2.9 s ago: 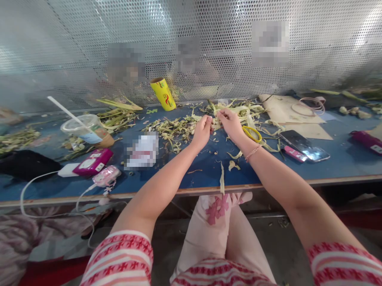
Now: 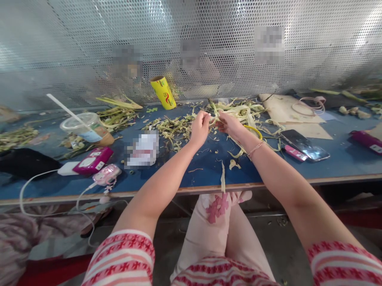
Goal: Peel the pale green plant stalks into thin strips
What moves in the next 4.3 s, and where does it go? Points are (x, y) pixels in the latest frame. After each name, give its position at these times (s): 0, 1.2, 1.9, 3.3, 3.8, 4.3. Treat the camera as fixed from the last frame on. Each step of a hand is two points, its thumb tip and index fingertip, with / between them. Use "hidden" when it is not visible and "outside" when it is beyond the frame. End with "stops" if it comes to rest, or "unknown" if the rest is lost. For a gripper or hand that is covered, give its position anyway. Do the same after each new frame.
right hand: (217, 108)/(216, 121) (215, 119)/(218, 120) (218, 113)/(223, 117) stops

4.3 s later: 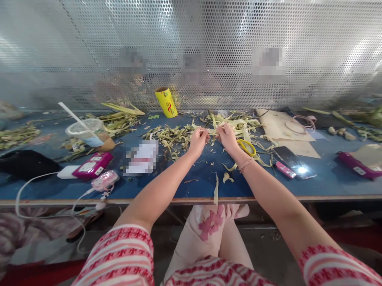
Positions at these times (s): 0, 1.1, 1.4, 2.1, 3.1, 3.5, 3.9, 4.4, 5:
left hand: (210, 127)/(207, 132) (217, 135)/(216, 135) (213, 133)/(211, 135) (208, 130)/(207, 130) (214, 135)/(213, 137) (208, 130)/(207, 133) (208, 132)/(205, 134) (213, 138)/(210, 138) (210, 129)/(209, 135)
right hand: (215, 126)/(219, 129) (212, 128)/(219, 133) (212, 128)/(216, 132) (209, 137)/(212, 129) (212, 131)/(215, 131) (213, 132)/(214, 134) (211, 133)/(211, 128) (211, 133)/(209, 132) (212, 131)/(210, 130)

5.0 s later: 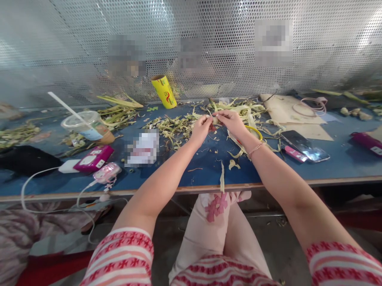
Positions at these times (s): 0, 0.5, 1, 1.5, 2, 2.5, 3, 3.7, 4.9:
left hand: (213, 115)/(212, 122) (219, 117)/(216, 124) (218, 119)/(216, 125) (218, 121)/(218, 125) (216, 120)/(216, 124) (214, 126)/(216, 123) (219, 125)/(218, 122) (217, 121)/(215, 121) (210, 111)/(209, 117)

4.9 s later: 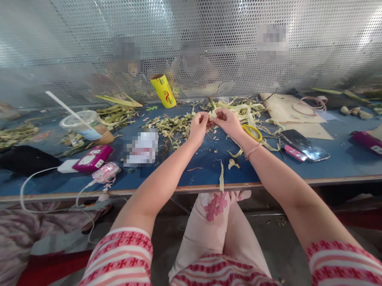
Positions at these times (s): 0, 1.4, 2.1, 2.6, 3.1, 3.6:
left hand: (209, 111)/(208, 116) (218, 119)/(214, 116) (210, 109)/(212, 118) (211, 110)/(206, 119) (215, 111)/(208, 120) (205, 107)/(203, 119)
right hand: (210, 119)/(214, 115) (217, 109)/(220, 115) (214, 109)/(216, 115) (210, 111)/(214, 117) (216, 106)/(220, 112) (216, 106)/(221, 111)

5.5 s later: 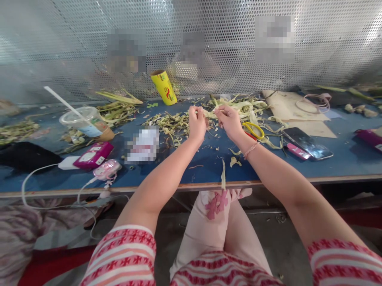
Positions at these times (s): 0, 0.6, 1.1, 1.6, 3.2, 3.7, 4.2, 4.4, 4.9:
pale green plant stalk strip: (209, 114) (212, 113) (212, 113) (208, 113) (208, 112) (213, 112) (216, 110) (218, 113) (220, 118)
left hand: (202, 102)/(203, 109) (204, 102)/(206, 111) (213, 106)/(211, 116) (208, 104)/(207, 113) (203, 100)/(205, 108) (209, 104)/(212, 112) (215, 110)/(218, 109) (218, 111)/(219, 114) (221, 119)/(216, 120)
right hand: (212, 108)/(216, 113) (217, 103)/(221, 110) (213, 108)/(220, 116) (209, 111)/(219, 117) (211, 104)/(217, 111) (217, 104)/(224, 112) (217, 107)/(225, 113) (216, 107)/(221, 113) (216, 107)/(222, 112)

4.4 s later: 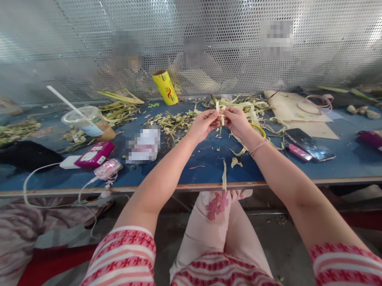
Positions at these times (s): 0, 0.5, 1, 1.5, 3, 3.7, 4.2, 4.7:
pale green plant stalk strip: (220, 113) (221, 119) (215, 115) (215, 114) (214, 111) (214, 112) (213, 112) (211, 111)
left hand: (220, 111)/(221, 114) (223, 119)/(218, 121) (212, 113)/(209, 114) (215, 114)/(212, 115) (219, 116)/(216, 115) (217, 116)/(216, 117) (216, 116)/(215, 117) (212, 111)/(213, 115)
right hand: (217, 107)/(223, 113) (218, 107)/(223, 112) (218, 115)/(217, 108) (216, 118)/(213, 120) (216, 110)/(219, 112) (220, 105)/(220, 110) (217, 113)/(212, 114) (218, 116)/(208, 110)

